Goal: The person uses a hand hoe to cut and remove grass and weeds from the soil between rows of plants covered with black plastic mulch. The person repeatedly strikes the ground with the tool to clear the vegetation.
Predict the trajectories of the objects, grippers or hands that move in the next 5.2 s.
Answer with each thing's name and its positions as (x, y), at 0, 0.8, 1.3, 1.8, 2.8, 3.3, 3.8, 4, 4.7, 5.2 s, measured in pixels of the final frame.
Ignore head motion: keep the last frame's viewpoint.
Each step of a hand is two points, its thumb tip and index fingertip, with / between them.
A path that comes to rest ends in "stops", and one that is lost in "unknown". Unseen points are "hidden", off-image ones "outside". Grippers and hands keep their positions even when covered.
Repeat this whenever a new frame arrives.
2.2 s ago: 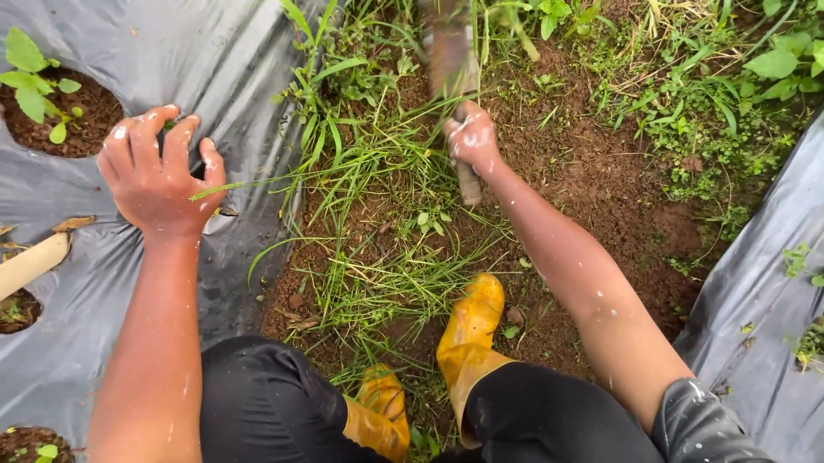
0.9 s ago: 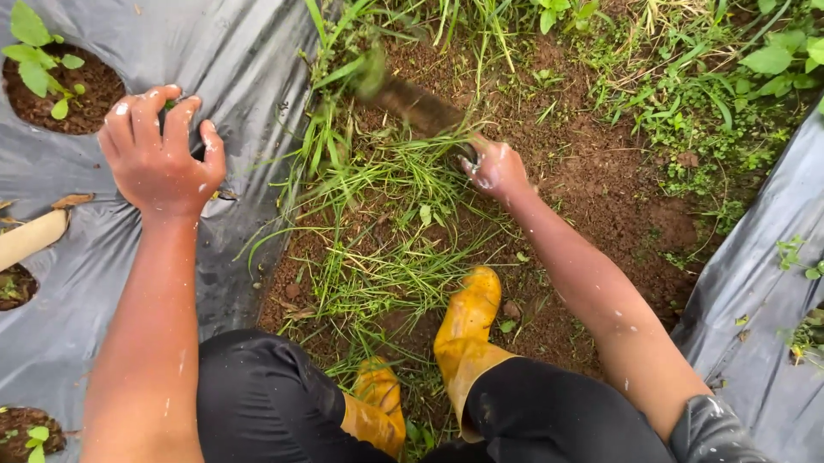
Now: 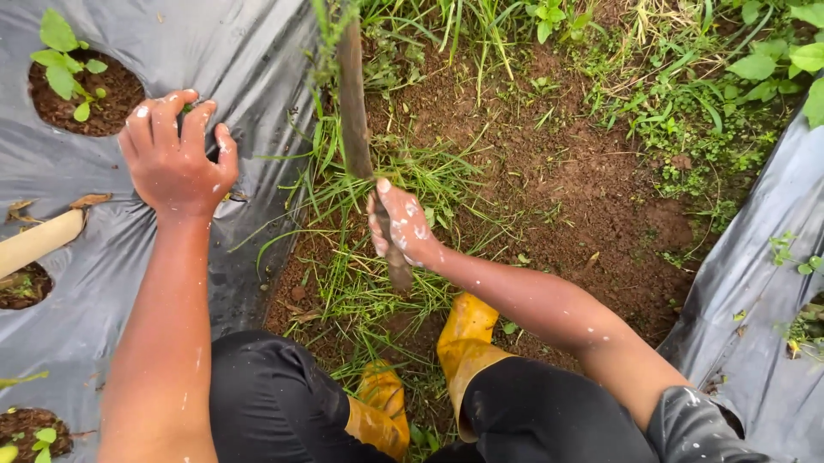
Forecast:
broad-bladed hand hoe with wooden handle: (358, 141) (361, 112) (368, 110) (381, 132) (427, 77) (400, 130) (422, 189) (462, 93) (400, 126) (423, 86)
right hand: (380, 184)/(371, 215) (368, 162)/(353, 184) (372, 157)/(355, 185) (403, 189)/(405, 201) (442, 137)/(449, 137) (444, 156)/(437, 156) (474, 201)/(486, 214) (483, 142)/(492, 149) (446, 161)/(441, 157) (448, 145)/(450, 145)

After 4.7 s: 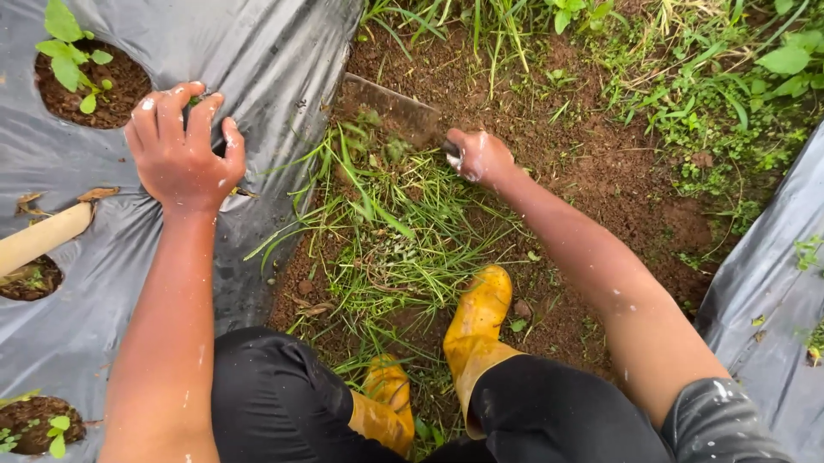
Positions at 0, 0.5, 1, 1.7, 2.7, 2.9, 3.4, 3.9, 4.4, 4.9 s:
broad-bladed hand hoe with wooden handle: (409, 121) (434, 80) (407, 103) (403, 121) (461, 147) (457, 154) (458, 169) (457, 192) (438, 101) (395, 150)
pile of cut grass and weeds: (397, 226) (397, 226) (397, 226) (395, 227) (398, 268) stops
right hand: (456, 157)/(451, 153) (458, 140)/(460, 141) (453, 149)/(448, 141) (457, 157)/(449, 151) (503, 197)/(497, 196) (497, 203)/(497, 205) (500, 204)/(500, 206) (504, 230)/(502, 231) (456, 166)/(456, 170) (442, 186)/(441, 183)

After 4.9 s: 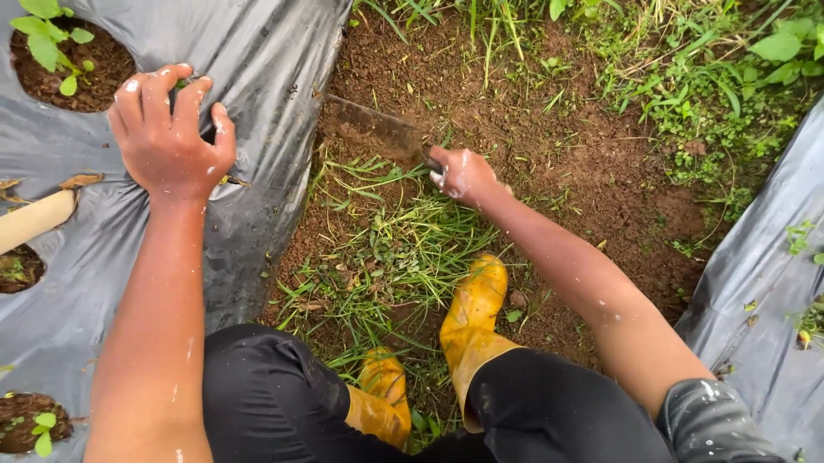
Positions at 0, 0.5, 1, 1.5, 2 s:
broad-bladed hand hoe with wooden handle: (389, 136) (426, 111) (441, 225) (498, 157) (456, 133)
pile of cut grass and weeds: (394, 252) (394, 252) (382, 277) (383, 264) (383, 264)
right hand: (438, 173)/(437, 170) (454, 166)/(455, 170) (492, 235)/(485, 243) (521, 214)/(523, 216) (478, 194)/(479, 189)

